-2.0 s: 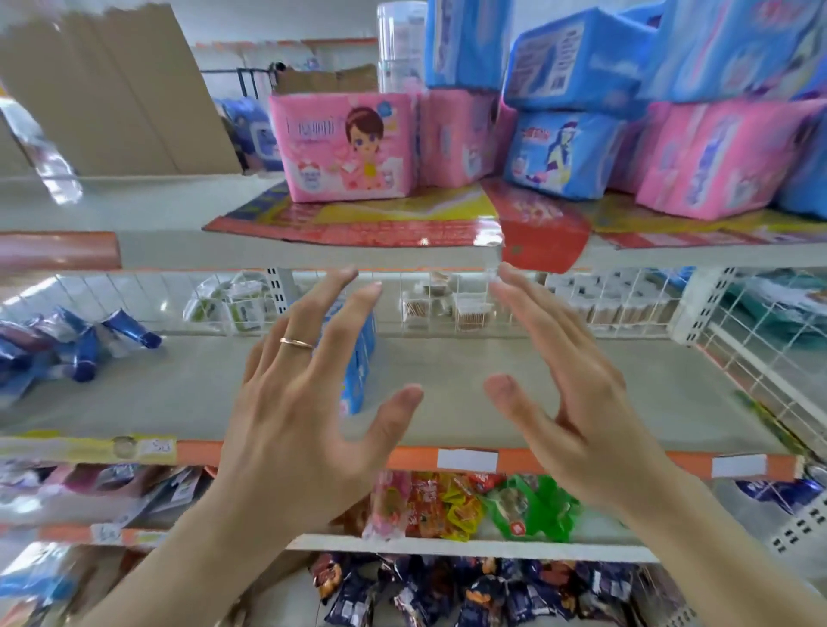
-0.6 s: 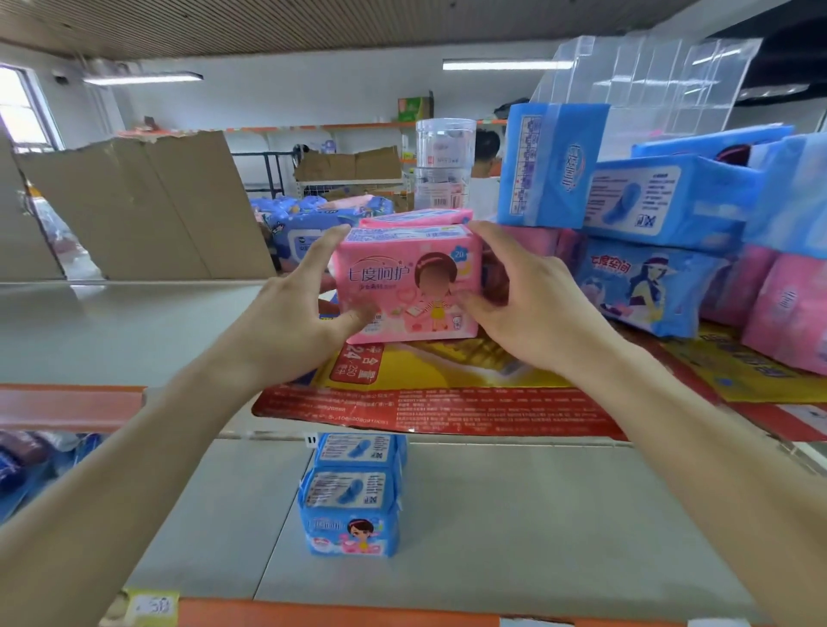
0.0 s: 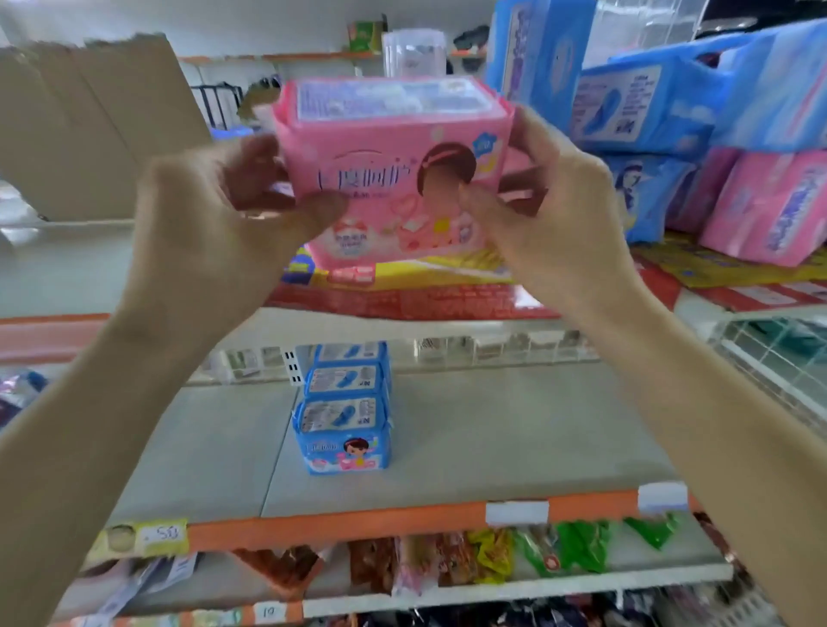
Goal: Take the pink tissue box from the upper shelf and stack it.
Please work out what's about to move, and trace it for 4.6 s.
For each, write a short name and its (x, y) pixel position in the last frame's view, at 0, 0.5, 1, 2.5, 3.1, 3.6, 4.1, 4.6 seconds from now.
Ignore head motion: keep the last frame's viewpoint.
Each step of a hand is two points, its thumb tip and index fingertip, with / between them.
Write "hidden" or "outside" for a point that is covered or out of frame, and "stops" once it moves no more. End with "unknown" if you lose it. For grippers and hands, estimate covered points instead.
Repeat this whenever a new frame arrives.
pink tissue pack with cartoon girl: (392, 175) (492, 249) (688, 474) (509, 367) (510, 358) (513, 365) stops
right hand: (467, 188)/(490, 101) (602, 299)/(608, 225) (780, 517)/(759, 433) (532, 375)/(535, 370) (534, 364)/(537, 358) (529, 384)/(546, 342) (533, 415)/(547, 373) (621, 444)/(614, 384)

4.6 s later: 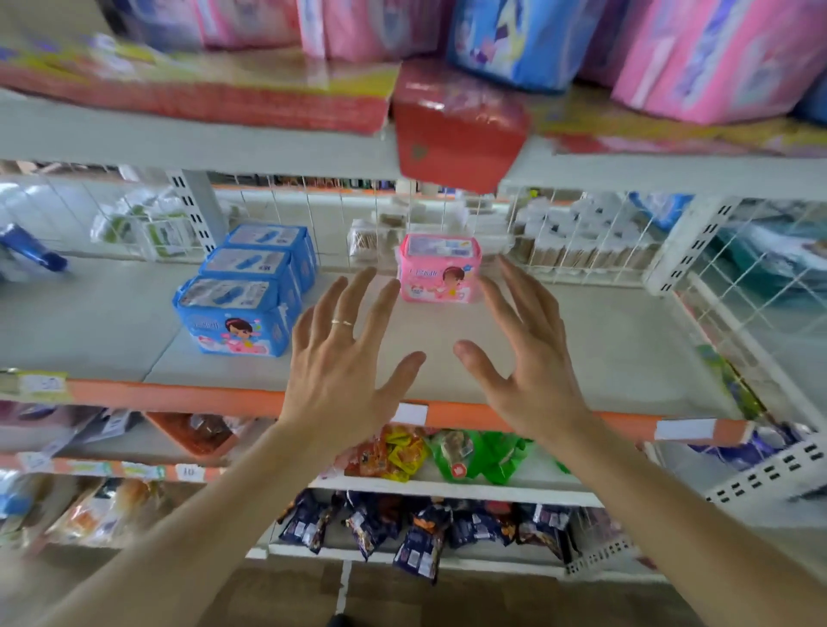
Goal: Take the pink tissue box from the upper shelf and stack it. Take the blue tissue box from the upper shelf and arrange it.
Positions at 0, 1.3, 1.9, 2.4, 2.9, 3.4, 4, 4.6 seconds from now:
blue tissue pack with cartoon girl: hidden outside outside outside (216, 335) (316, 342) (346, 281) (340, 258)
left hand: (418, 350)/(390, 280) outside outside unknown
right hand: (462, 335)/(480, 271) outside outside outside (374, 288)/(337, 193) (360, 343)/(363, 295) (345, 279)/(383, 252) (357, 272)/(371, 236)

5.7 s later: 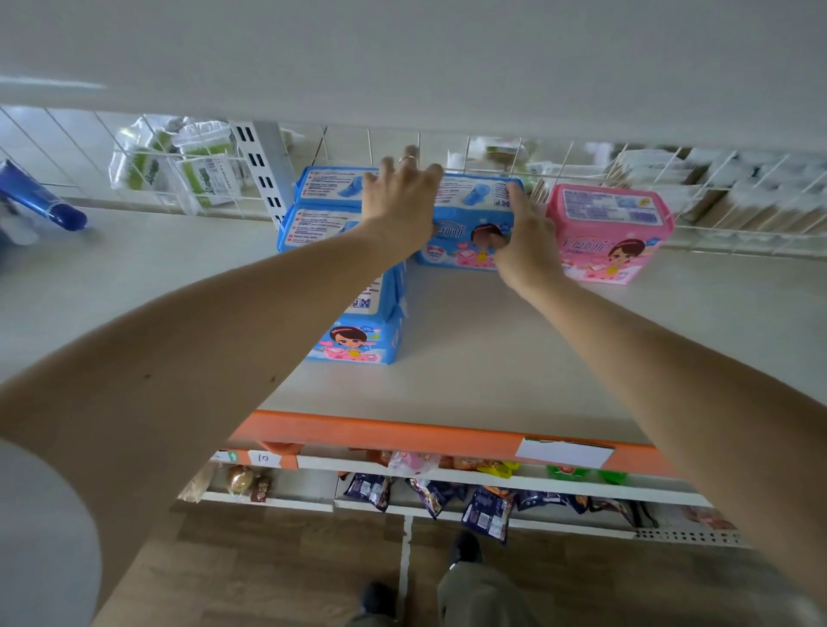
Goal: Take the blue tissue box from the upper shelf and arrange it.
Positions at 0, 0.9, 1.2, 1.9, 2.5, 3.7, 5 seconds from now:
left hand: (424, 226)/(425, 182) (408, 238)/(399, 197) (426, 234)/(401, 191) (443, 248)/(413, 187) (434, 286)/(411, 223) unknown
right hand: (498, 240)/(514, 180) (485, 240)/(491, 202) (482, 244)/(497, 190) (476, 250)/(504, 189) (473, 287)/(510, 223) unknown

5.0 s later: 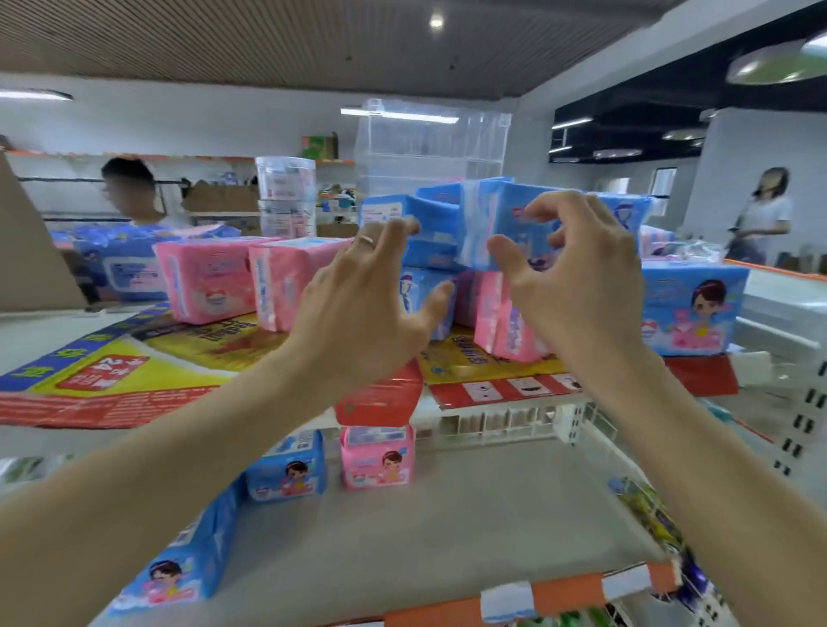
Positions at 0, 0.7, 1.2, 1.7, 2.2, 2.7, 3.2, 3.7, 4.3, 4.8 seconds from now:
small light-blue tissue pack with red lettering: (514, 226) (560, 219) (524, 512) outside outside (543, 573) (512, 529) (505, 478) (514, 452) (509, 440)
left hand: (449, 289)/(415, 230) (547, 213)/(484, 180) (473, 530)/(415, 466) outside/(362, 586) outside (510, 582)/(488, 552) (487, 540)/(461, 503) (484, 489)/(479, 472) (492, 461)/(485, 448) (486, 452)/(482, 444)
right hand: (492, 236)/(529, 215) (581, 260)/(619, 217) (586, 527)/(600, 445) outside/(506, 576) outside (581, 585)/(583, 549) (541, 544)/(549, 521) (529, 487)/(536, 470) (532, 459)/(534, 449) (527, 446)/(529, 438)

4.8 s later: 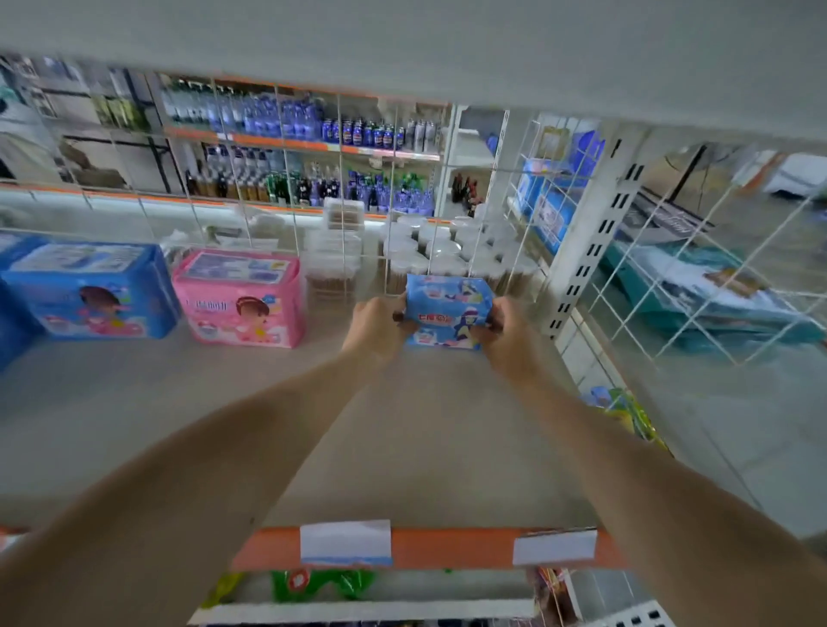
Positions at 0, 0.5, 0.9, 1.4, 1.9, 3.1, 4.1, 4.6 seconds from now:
left hand: (409, 323)/(409, 311) (402, 383)/(389, 326) (369, 456)/(361, 341) unknown
right hand: (471, 324)/(481, 315) (446, 351)/(480, 325) (351, 414)/(416, 316) unknown

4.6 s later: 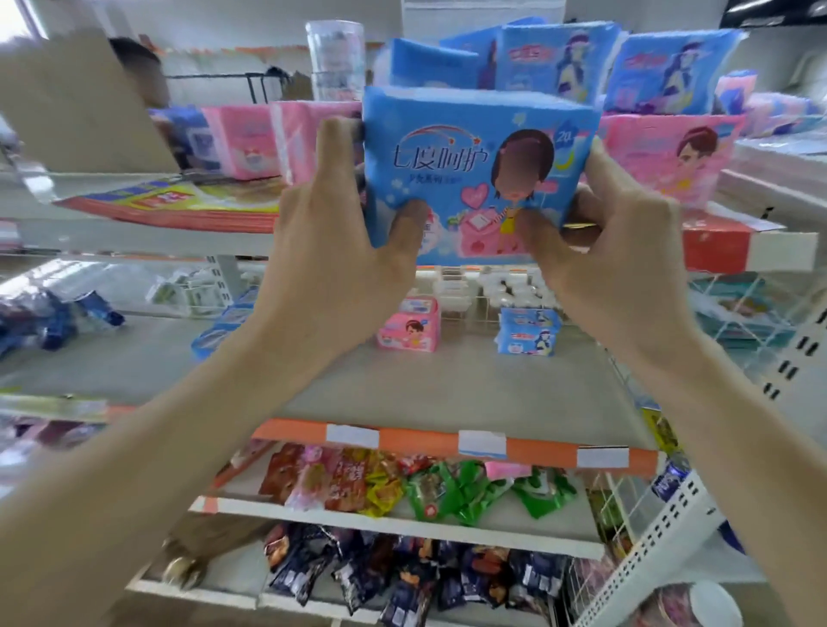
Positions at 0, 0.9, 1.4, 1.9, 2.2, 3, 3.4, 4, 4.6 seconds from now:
blue tissue pack with cartoon girl: (476, 177) (299, 397) (329, 408) (305, 397) (292, 385) (328, 344) stops
left hand: (416, 199)/(374, 152) (256, 422)/(227, 355) (299, 424)/(264, 362) (274, 407)/(252, 354) (261, 394)/(244, 344) (303, 352)/(286, 327) (303, 351)/(291, 323) (303, 340)/(291, 310) (214, 336)/(219, 332)
right hand: (531, 209)/(541, 163) (307, 417)/(348, 352) (341, 424)/(379, 360) (309, 408)/(346, 356) (291, 396)/(324, 351) (334, 349)/(355, 316) (328, 348)/(355, 322) (321, 348)/(356, 315) (317, 351)/(345, 318)

